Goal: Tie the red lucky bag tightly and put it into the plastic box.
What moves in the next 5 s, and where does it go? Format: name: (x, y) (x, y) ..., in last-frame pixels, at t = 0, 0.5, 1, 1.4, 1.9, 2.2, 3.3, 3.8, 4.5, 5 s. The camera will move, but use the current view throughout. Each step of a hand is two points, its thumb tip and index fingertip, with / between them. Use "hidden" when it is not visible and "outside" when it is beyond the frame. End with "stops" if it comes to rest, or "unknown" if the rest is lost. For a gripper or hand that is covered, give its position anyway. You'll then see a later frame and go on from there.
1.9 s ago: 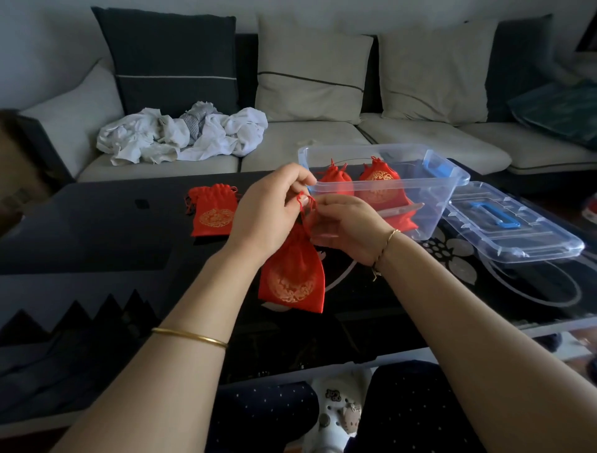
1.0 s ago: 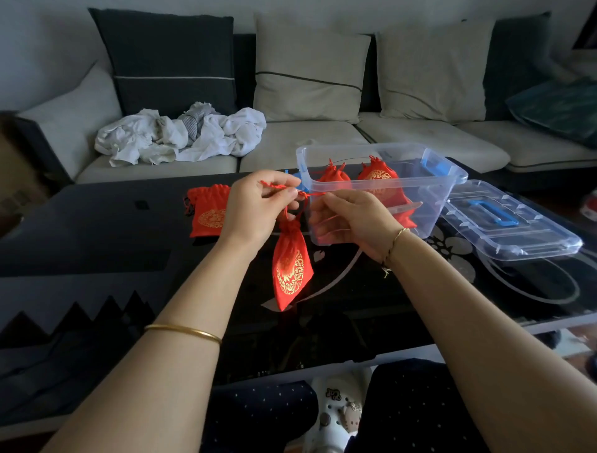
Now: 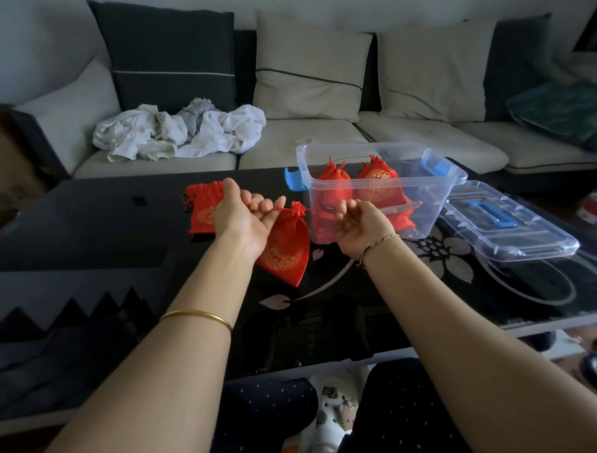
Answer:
red lucky bag with gold emblem: (286, 247) (302, 270) (299, 271) (303, 275) (306, 263) (308, 260) (332, 257) (378, 152) (373, 171) (373, 171)
red lucky bag with gold emblem: (203, 208) (203, 208) (203, 208) (203, 208) (203, 208) (203, 208) (203, 208) (203, 208) (203, 208) (216, 210)
left hand: (229, 178)/(250, 199) (319, 212)/(317, 216) (304, 206)/(306, 207) (292, 204)/(296, 207) (271, 196)/(270, 187) (309, 203)/(311, 196) (308, 186)/(309, 205) (325, 137)/(324, 128) (224, 202)/(223, 193) (217, 196)/(209, 188)
right hand: (352, 201)/(349, 203) (327, 161)/(316, 184) (320, 204)/(310, 201) (297, 220)/(298, 211) (306, 207)/(302, 213) (312, 208)/(319, 220) (316, 243)/(325, 225) (402, 144)/(398, 128) (266, 179)/(257, 173) (259, 215)/(256, 209)

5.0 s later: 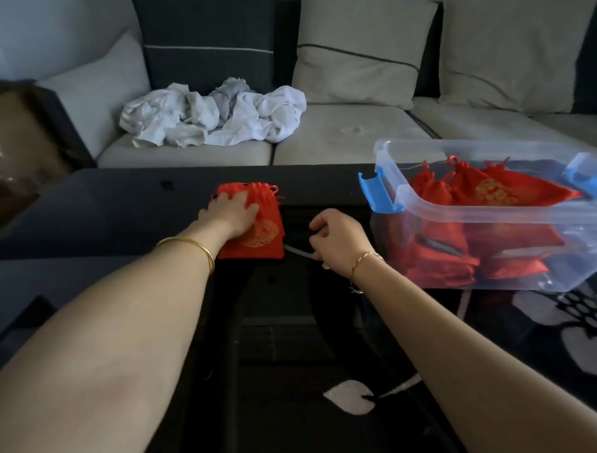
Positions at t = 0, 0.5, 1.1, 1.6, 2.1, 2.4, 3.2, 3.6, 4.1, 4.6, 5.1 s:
red lucky bag with gold emblem: (256, 224) (319, 314) (373, 376) (449, 347) (447, 341) (443, 339) (442, 340) (432, 332) (437, 326) (453, 340) (489, 404)
left hand: (255, 202)/(246, 190) (307, 278)/(293, 251) (378, 276)/(378, 276) (377, 280)/(387, 267) (370, 264)/(389, 266) (375, 266)/(392, 265) (372, 262)/(395, 269) (344, 263)/(347, 232) (324, 240)/(318, 256) (310, 198)/(331, 229) (502, 244)/(490, 258)
right hand: (313, 236)/(309, 225) (333, 286)/(331, 274) (409, 295)/(379, 250) (456, 276)/(435, 248) (469, 285)/(470, 295) (448, 286)/(452, 285) (437, 270)/(436, 271) (485, 257)/(491, 270) (532, 251)/(514, 271) (554, 244)/(562, 258) (530, 159)/(485, 189)

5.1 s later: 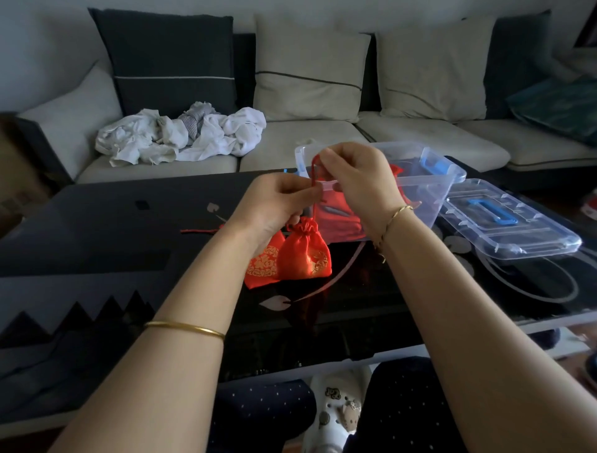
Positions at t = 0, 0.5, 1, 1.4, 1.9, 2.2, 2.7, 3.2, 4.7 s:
red lucky bag with gold emblem: (304, 252) (320, 261) (314, 259) (306, 266) (321, 253) (320, 252) (318, 254) (314, 264) (318, 264)
left hand: (322, 190)/(322, 199) (320, 185)/(328, 188) (317, 202)/(332, 191) (313, 191)/(327, 173) (306, 194)/(312, 193) (286, 188)/(295, 200) (264, 199)/(285, 197) (314, 204)/(322, 205) (314, 192)/(315, 210)
right hand: (324, 149)/(313, 165) (321, 186)/(315, 202) (342, 189)/(324, 192) (315, 205)/(312, 211) (340, 186)/(339, 210) (351, 180)/(354, 203) (355, 191)/(357, 208) (349, 168)/(349, 189) (310, 218)/(314, 208)

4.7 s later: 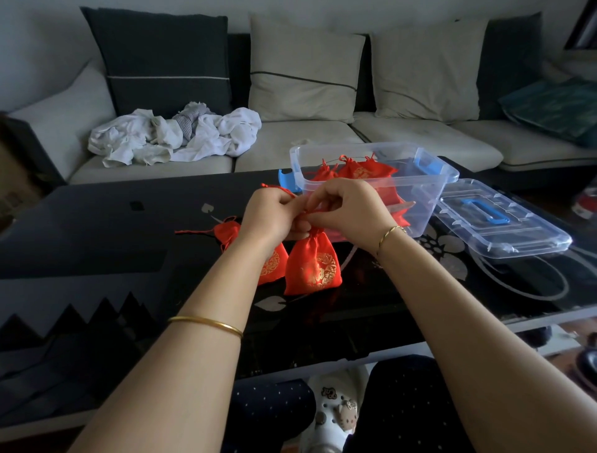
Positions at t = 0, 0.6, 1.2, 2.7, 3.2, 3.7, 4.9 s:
red lucky bag with gold emblem: (312, 264) (314, 259) (325, 256) (342, 141) (324, 165) (332, 168) (332, 168)
red lucky bag with gold emblem: (272, 263) (272, 263) (272, 263) (272, 263) (262, 255) (279, 252) (310, 262)
left hand: (308, 192)/(309, 210) (291, 187)/(295, 192) (322, 208)/(323, 203) (274, 182)/(282, 179) (252, 257)/(225, 243) (273, 243)/(270, 231) (271, 238)/(277, 236)
right hand: (304, 218)/(309, 208) (314, 211)/(312, 216) (324, 210)/(329, 215) (362, 132)/(361, 136) (345, 164)/(338, 177) (296, 236)/(301, 229) (352, 217)/(349, 220)

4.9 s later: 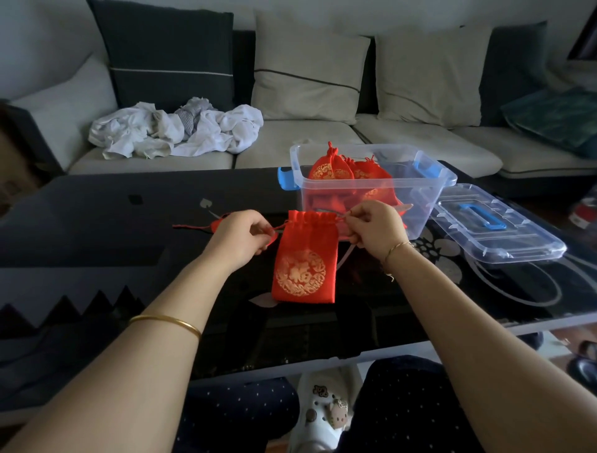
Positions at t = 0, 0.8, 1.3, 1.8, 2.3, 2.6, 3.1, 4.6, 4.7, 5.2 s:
red lucky bag with gold emblem: (305, 260) (298, 247) (295, 234) (283, 255) (282, 252) (295, 250) (285, 268) (297, 249) (304, 256) (304, 257)
left hand: (268, 234)/(274, 232) (240, 197)/(244, 217) (236, 153)/(249, 166) (309, 187)/(311, 191) (299, 180)/(308, 179) (302, 193)/(313, 185) (300, 180)/(314, 159) (273, 172)/(282, 185) (296, 183)/(304, 193) (315, 195)/(314, 205)
right hand: (349, 217)/(346, 220) (357, 211)/(357, 217) (372, 193)/(367, 197) (314, 157)/(303, 175) (310, 184)/(308, 200) (321, 189)/(310, 197) (297, 201)/(291, 207) (355, 186)/(347, 197) (346, 168)/(335, 185) (324, 181)/(313, 190)

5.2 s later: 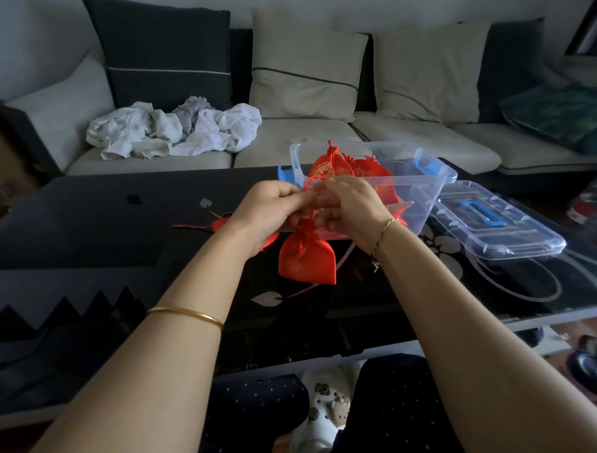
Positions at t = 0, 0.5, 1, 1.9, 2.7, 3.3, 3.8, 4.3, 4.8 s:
red lucky bag with gold emblem: (307, 256) (303, 250) (310, 264) (329, 241) (367, 226) (349, 168) stops
small red drawstring bag: (269, 239) (269, 239) (269, 239) (269, 239) (269, 239) (269, 239) (243, 224) (292, 257) (295, 245)
left hand: (317, 193)/(316, 204) (297, 193)/(302, 197) (303, 187)/(300, 178) (297, 195)/(294, 199) (324, 168)/(323, 180) (273, 169)/(278, 164) (274, 242)/(273, 229) (285, 247)/(280, 243) (285, 224)/(288, 226)
right hand: (325, 180)/(314, 189) (302, 214)/(308, 204) (313, 205)/(312, 211) (332, 203)/(332, 211) (377, 211)/(381, 184) (373, 163)/(369, 155) (298, 227)/(285, 228) (309, 275)/(310, 267) (316, 258)/(312, 250)

